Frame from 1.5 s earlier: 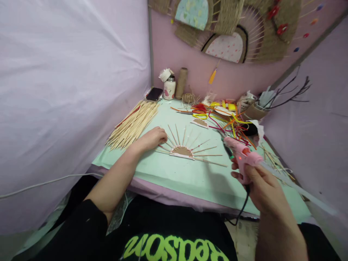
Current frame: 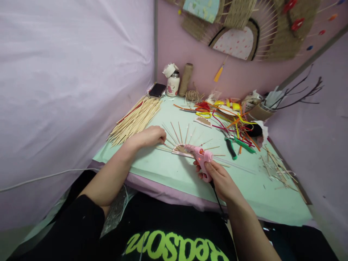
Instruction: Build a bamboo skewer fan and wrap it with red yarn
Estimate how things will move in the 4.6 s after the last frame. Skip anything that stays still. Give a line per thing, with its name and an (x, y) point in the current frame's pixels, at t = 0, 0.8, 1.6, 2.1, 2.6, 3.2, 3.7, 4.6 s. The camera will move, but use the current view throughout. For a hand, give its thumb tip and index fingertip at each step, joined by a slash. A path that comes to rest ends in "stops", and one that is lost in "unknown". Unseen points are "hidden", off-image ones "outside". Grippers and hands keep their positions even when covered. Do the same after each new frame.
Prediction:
pink hot glue gun: (201, 158) (195, 157) (193, 156) (195, 157) (195, 156) (232, 157) (290, 177) (279, 182)
left hand: (162, 141)/(163, 144) (161, 129)/(160, 131) (159, 131)/(159, 132) (159, 131)/(159, 134) (159, 132)/(159, 134) (157, 135)/(159, 138) (161, 140)/(162, 144) (163, 142)/(162, 146)
right hand: (204, 161)/(196, 164) (197, 160)/(191, 166) (195, 159)/(190, 166) (196, 159)/(193, 166) (198, 159)/(194, 166) (231, 166)/(221, 168) (284, 180)/(285, 179) (227, 160)/(225, 154)

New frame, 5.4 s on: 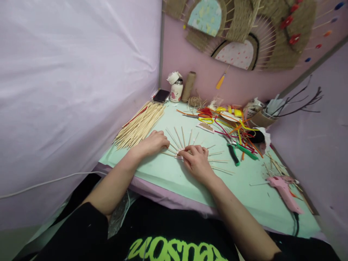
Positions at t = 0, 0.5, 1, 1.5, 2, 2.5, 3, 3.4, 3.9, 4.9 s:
left hand: (167, 147)/(165, 151) (167, 147)/(165, 150) (162, 137)/(165, 136) (164, 142)/(167, 143) (173, 148)/(173, 152) (171, 149)/(174, 154) stops

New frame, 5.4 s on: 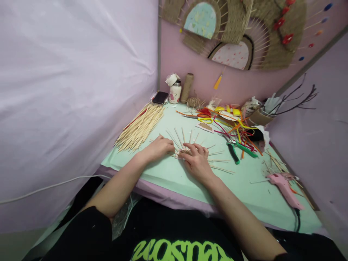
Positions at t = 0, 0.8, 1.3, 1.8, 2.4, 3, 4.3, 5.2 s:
left hand: (172, 151)/(173, 154) (170, 157)/(178, 150) (171, 158)/(180, 154) (166, 157)/(174, 151) (172, 148)/(179, 149) (175, 151)/(179, 151) (175, 151)/(180, 151) (172, 149)/(179, 149)
right hand: (183, 157)/(178, 156) (185, 158)/(178, 156) (189, 157)/(183, 152) (205, 150)/(198, 148) (191, 155)/(184, 152) (187, 157)/(182, 154) (186, 156)/(182, 154) (191, 154)/(187, 152)

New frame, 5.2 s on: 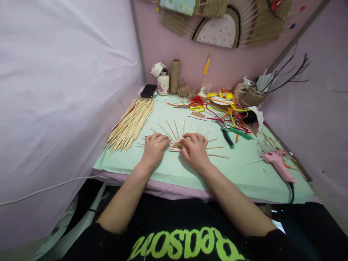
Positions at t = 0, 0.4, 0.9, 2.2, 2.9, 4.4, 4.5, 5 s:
left hand: (164, 143)/(172, 142) (165, 144)/(172, 144) (165, 144)/(171, 145) (164, 144)/(171, 145) (169, 146)/(176, 147) stops
right hand: (184, 146)/(180, 144) (180, 148)/(176, 147) stops

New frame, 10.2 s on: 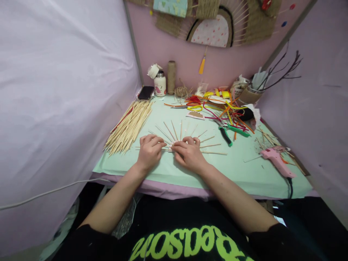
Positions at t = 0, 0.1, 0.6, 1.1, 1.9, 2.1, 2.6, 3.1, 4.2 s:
left hand: (161, 144)/(166, 145) (157, 142)/(164, 144) (146, 139)/(155, 140) (144, 138)/(152, 139) (144, 139)/(153, 139) (145, 139)/(153, 139) (145, 139)/(153, 140) (145, 139)/(154, 140) (181, 170)/(190, 165)
right hand: (175, 152)/(171, 150) (175, 152)/(171, 150) (175, 152)/(171, 150) (174, 151)/(172, 150) (174, 150)/(172, 150) (174, 150)/(172, 150) (174, 150)/(172, 151) (174, 150)/(171, 151) (244, 136)/(244, 139)

